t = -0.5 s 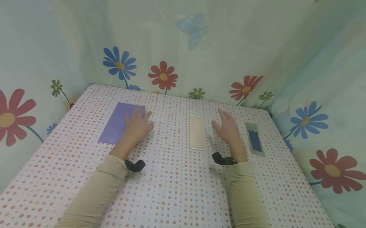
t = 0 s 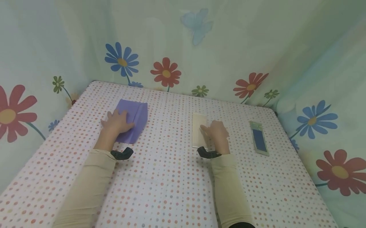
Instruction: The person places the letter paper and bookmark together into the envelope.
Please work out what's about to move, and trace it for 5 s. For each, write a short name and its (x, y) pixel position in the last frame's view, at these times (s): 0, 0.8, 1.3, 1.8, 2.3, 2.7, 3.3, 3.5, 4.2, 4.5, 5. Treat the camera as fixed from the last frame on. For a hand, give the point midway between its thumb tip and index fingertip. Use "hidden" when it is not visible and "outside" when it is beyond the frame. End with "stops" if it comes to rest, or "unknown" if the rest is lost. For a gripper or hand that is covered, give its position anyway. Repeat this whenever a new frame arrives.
cream folded letter paper: (200, 130) (199, 129) (199, 128) (199, 129) (199, 129) (199, 129) (196, 129) (195, 129) (191, 129) (190, 129) (188, 127)
right hand: (215, 126) (209, 124) (209, 123) (210, 123) (211, 122) (211, 122) (212, 121) (211, 121) (208, 122) (207, 122) (205, 120)

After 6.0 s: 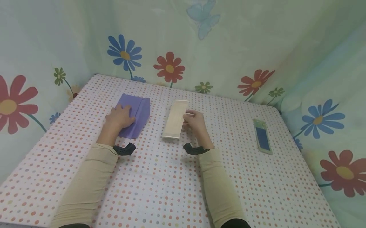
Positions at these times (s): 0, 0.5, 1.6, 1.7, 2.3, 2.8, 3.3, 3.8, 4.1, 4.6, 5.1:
cream folded letter paper: (176, 118) (162, 114) (151, 113) (149, 114) (142, 116) (143, 116) (144, 116) (142, 115) (142, 116) (140, 117) (137, 117)
right hand: (193, 113) (180, 110) (169, 107) (167, 108) (161, 109) (162, 109) (162, 109) (160, 108) (158, 107) (153, 108) (151, 109)

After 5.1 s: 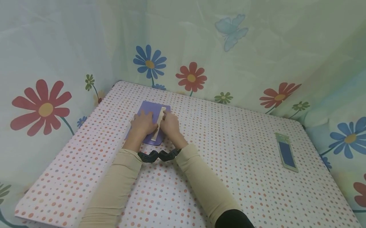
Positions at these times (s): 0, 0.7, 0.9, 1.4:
right hand: (172, 116) (186, 112) (218, 115) (295, 144)

